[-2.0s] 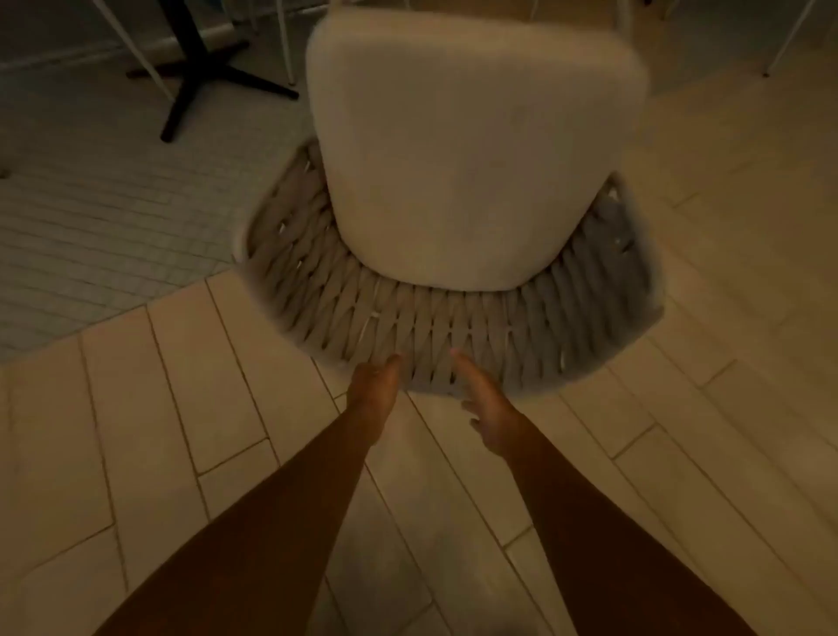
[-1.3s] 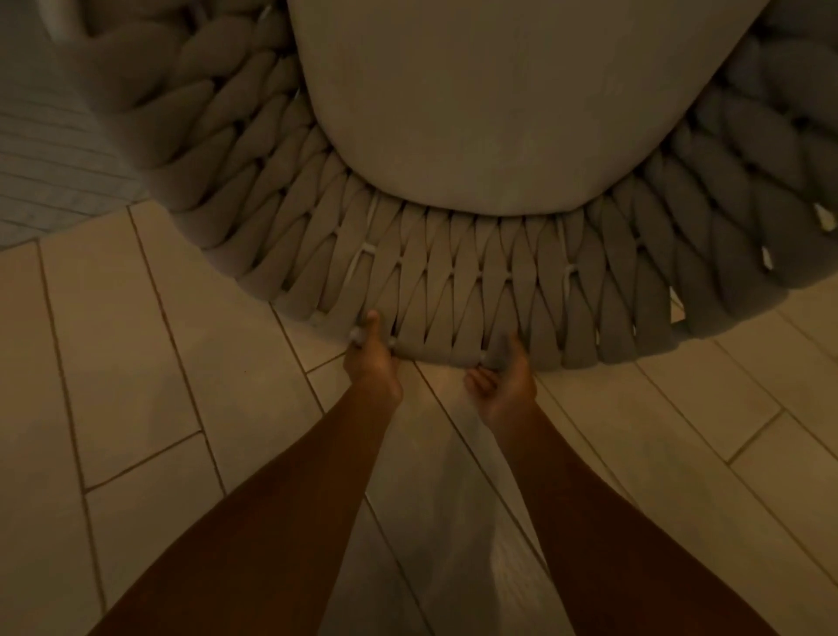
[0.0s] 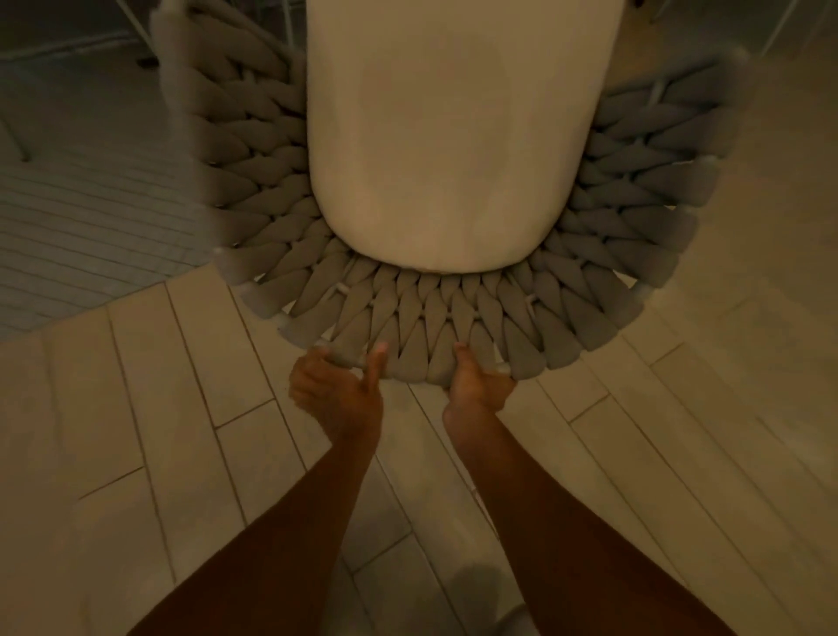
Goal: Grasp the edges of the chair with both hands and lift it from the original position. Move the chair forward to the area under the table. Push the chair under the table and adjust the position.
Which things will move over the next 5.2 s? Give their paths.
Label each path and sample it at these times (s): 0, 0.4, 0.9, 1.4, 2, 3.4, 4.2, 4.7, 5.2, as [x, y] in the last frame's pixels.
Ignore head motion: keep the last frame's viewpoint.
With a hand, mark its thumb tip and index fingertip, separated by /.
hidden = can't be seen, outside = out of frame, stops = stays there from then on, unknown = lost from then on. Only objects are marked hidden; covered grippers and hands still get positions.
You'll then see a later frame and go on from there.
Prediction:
woven gray chair with beige cushion: [448, 190] [468, 119] [484, 74] [476, 55] [437, 22] outside outside outside outside
left hand: [391, 349]/[332, 358] [432, 349]/[410, 296] [470, 290]/[448, 255] [503, 229]/[465, 219] [508, 162]/[467, 154] [344, 26]/[330, 50] outside outside outside
right hand: [452, 339]/[501, 364] [504, 298]/[549, 331] [523, 309]/[532, 216] [564, 208]/[544, 212] [544, 145]/[526, 147] outside/[433, 28] outside outside outside

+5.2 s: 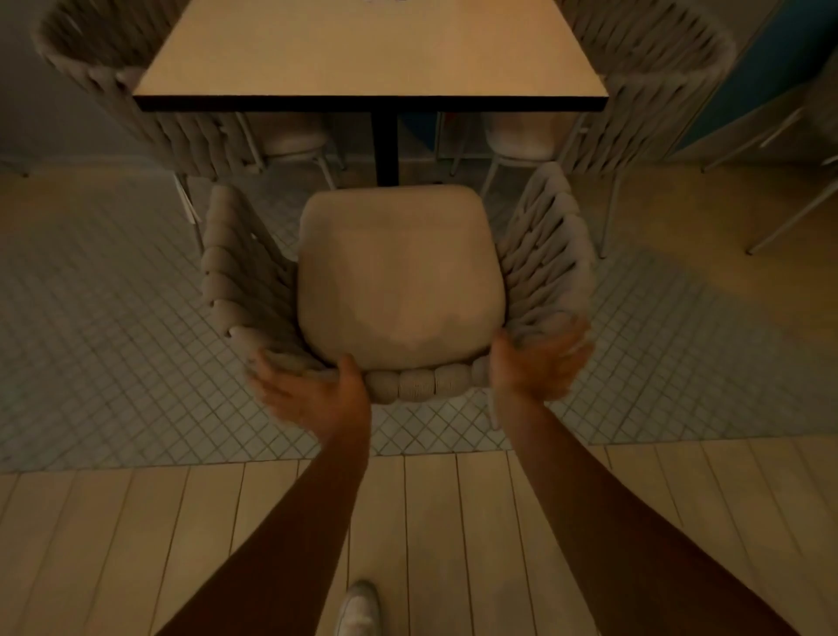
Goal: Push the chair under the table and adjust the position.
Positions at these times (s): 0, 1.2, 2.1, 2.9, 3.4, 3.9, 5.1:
woven gray chair with beige cushion: [401, 288] [415, 310] [423, 270] [411, 246] [408, 235] [400, 217] [390, 214]
left hand: [345, 355]/[264, 354] [362, 387]/[359, 377] [371, 355]/[372, 350] [363, 303]/[355, 301] [374, 272]/[365, 263] [363, 250]/[357, 273] [347, 236]/[324, 208]
right hand: [498, 329]/[583, 320] [485, 378]/[484, 366] [494, 335]/[493, 324] [471, 293]/[468, 294] [479, 258]/[528, 218] [451, 248]/[458, 267] [439, 240]/[464, 200]

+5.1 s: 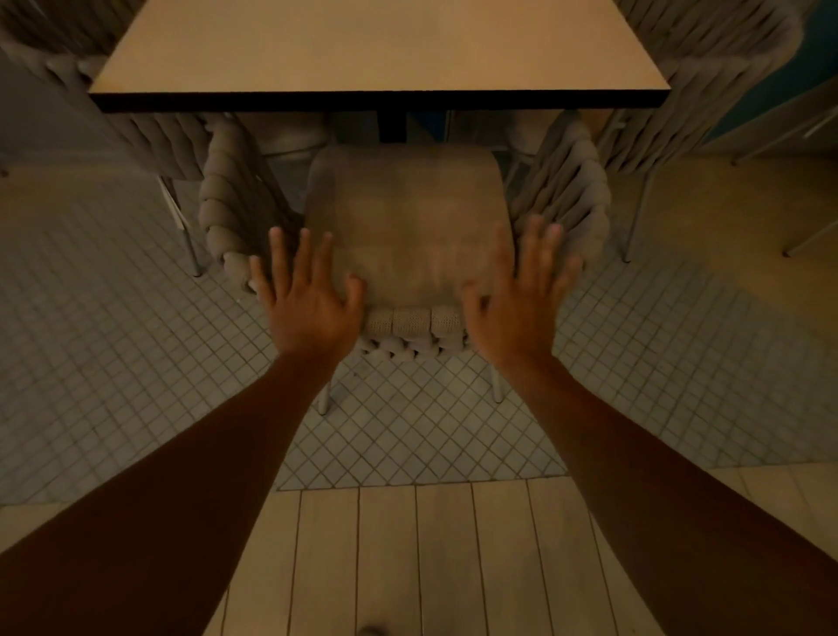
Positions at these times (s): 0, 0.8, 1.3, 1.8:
woven gray chair with beige cushion: [407, 244] [399, 236] [414, 231] [430, 223]
left hand: [354, 271]/[324, 234] [412, 342]/[362, 314] [417, 340]/[369, 315] [415, 213]/[377, 178]
right hand: [468, 275]/[499, 224] [425, 346]/[454, 309] [431, 344]/[462, 314] [438, 186]/[436, 196]

